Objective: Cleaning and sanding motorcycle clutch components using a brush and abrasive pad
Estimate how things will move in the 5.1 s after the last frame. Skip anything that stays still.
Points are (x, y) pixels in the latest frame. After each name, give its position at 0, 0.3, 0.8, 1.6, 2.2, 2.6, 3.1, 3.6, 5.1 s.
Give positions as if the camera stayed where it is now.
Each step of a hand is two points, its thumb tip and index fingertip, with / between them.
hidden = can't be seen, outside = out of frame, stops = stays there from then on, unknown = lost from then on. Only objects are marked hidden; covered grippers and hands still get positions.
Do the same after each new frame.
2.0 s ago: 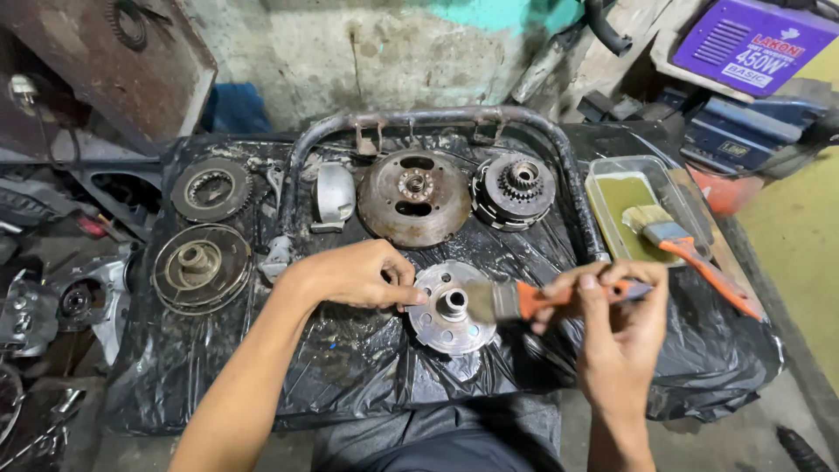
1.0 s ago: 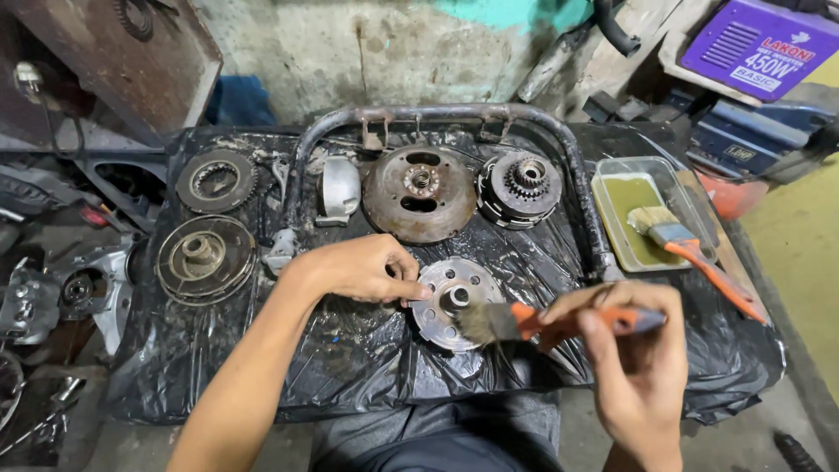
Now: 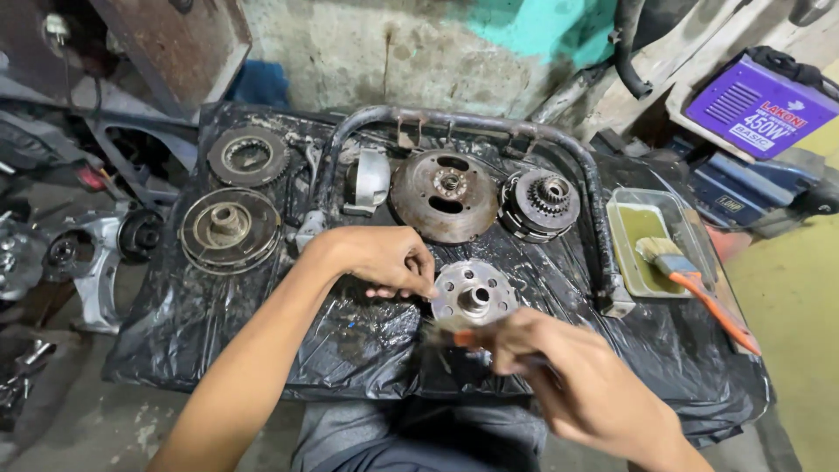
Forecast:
orange-handled paintbrush: (469, 338) (516, 276) (438, 283) (471, 282) (482, 280) (494, 249) (509, 246) (650, 286) outside
left hand: (436, 298)/(414, 299) (430, 299)/(418, 300) (435, 300)/(412, 293) (435, 299)/(414, 296) (434, 301)/(415, 298) (427, 299)/(421, 296) (431, 292)/(421, 293) (443, 270)/(448, 260) (490, 365)/(482, 278)
right hand: (518, 358)/(505, 368) (561, 274)/(547, 247) (480, 276)/(464, 287) (478, 265)/(480, 271) (495, 239)/(497, 254) (504, 215)/(501, 231) (515, 212)/(506, 208) (617, 305)/(611, 309) outside

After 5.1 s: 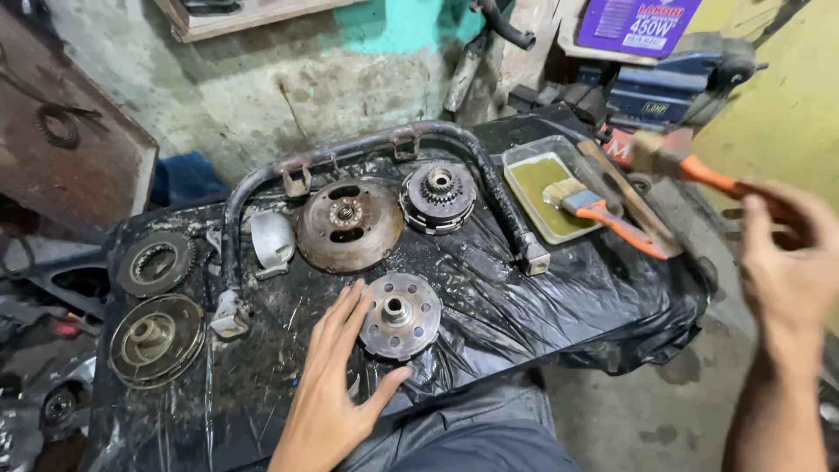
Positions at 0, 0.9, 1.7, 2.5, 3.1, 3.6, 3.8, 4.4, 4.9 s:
orange-handled paintbrush: (714, 180) (574, 188) stops
black block scrub brush: (619, 178) (637, 178) (642, 168) (640, 153) (628, 186) (668, 147) (480, 278) (446, 301) (446, 300)
left hand: (406, 371)/(370, 294) (354, 373)/(347, 332) (351, 376)/(345, 332) (348, 374)/(345, 329) (351, 372)/(346, 329) (415, 377)/(363, 268) (415, 369)/(392, 262) (410, 371)/(394, 259) (406, 377)/(403, 262)
right hand: (751, 197)/(748, 187) (638, 209)/(617, 166) (643, 204)/(606, 154) (655, 193)/(637, 115) (667, 203)/(608, 162) (658, 168)/(659, 119) (528, 317)/(457, 275) (465, 320)/(416, 304) (459, 318)/(416, 301)

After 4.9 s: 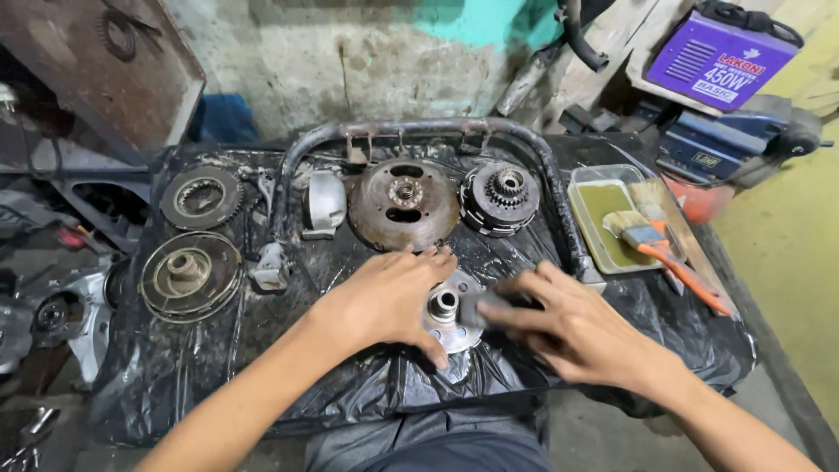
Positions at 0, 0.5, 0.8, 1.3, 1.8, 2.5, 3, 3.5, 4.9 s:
black block scrub brush: (498, 308) (502, 292) (499, 301) (495, 299) (492, 326) (499, 295) (498, 316) (500, 303) (487, 273)
right hand: (514, 330)/(475, 304) (519, 317)/(482, 287) (512, 329)/(480, 295) (515, 322)/(476, 297) (526, 332)/(472, 323) (542, 306)/(477, 290) (531, 319)/(474, 319) (539, 313)/(477, 304) (527, 294)/(464, 270)

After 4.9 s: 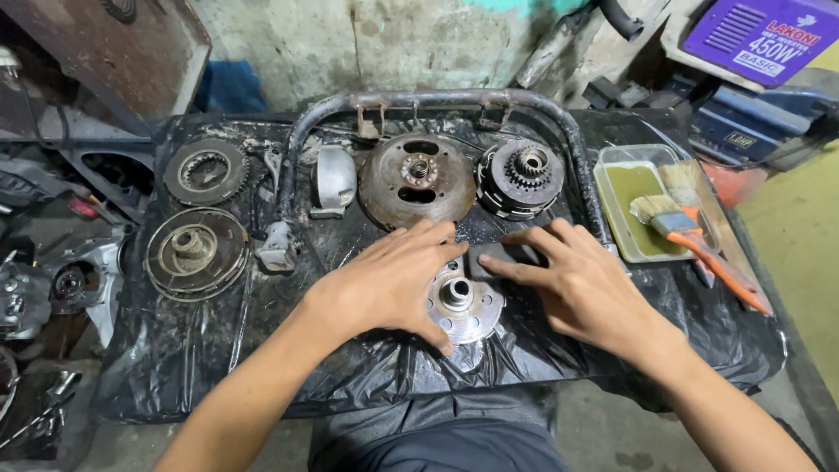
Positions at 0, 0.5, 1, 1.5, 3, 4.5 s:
black block scrub brush: (503, 261) (509, 328) (509, 312) (517, 281) (495, 357) (430, 314)
left hand: (445, 361)/(466, 243) (445, 362)/(461, 239) (445, 363)/(461, 241) (446, 362)/(463, 243) (444, 361)/(460, 239) (454, 323)/(421, 285)
right hand: (546, 284)/(479, 257) (576, 359)/(489, 327) (553, 354)/(489, 308) (563, 330)/(497, 275) (548, 393)/(476, 353) (466, 299)/(454, 280)

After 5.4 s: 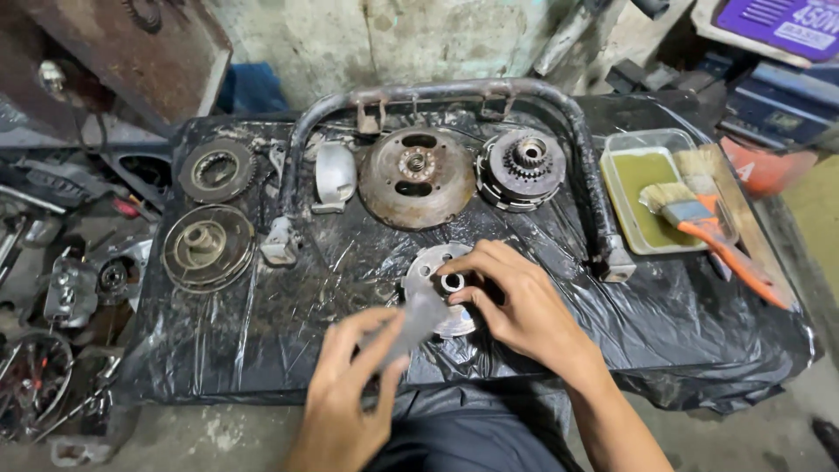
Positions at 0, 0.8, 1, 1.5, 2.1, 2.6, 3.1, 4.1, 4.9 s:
black block scrub brush: (408, 328) (409, 329) (398, 312) (400, 322) (386, 312) (422, 247) (352, 305) (419, 332) (389, 294)
left hand: (399, 358)/(402, 314) (394, 357)/(422, 326) (379, 338)/(403, 308) (398, 359)/(409, 319) (357, 336)/(390, 308) (386, 266)/(424, 255) (340, 335)/(350, 300) (388, 363)/(418, 330) (347, 330)/(387, 287)
right hand: (455, 286)/(444, 277) (464, 288)/(440, 281) (469, 285)/(439, 276) (478, 288)/(438, 278) (463, 285)/(436, 277) (452, 290)/(430, 276) (469, 291)/(432, 280) (462, 281)/(435, 278) (474, 281)/(438, 271)

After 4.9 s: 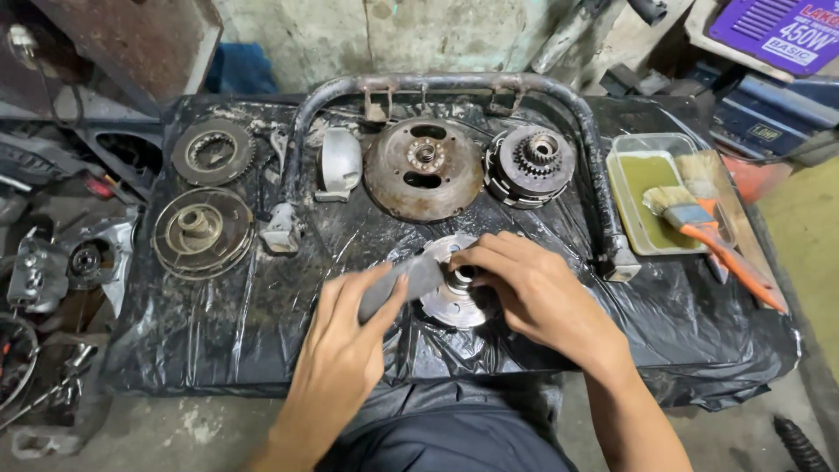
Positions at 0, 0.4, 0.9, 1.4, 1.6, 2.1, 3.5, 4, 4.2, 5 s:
black block scrub brush: (402, 287) (440, 235) (387, 312) (500, 347) (530, 349) (472, 245) (520, 286) (501, 321) (505, 315) (482, 322)
left hand: (357, 323)/(402, 280) (399, 267)/(445, 233) (364, 350)/(392, 309) (466, 373)/(473, 349) (494, 361)/(500, 335) (466, 314)/(432, 258) (452, 304)/(441, 299) (441, 305)/(434, 310) (441, 306)/(430, 313) (415, 300)/(433, 298)
right hand: (490, 277)/(454, 265) (496, 284)/(452, 262) (490, 287)/(452, 266) (536, 352)/(473, 317) (568, 358)/(517, 302) (471, 261)/(461, 241) (519, 321)/(514, 280) (500, 361)/(490, 317) (497, 353)/(495, 307) (507, 356)/(475, 327)

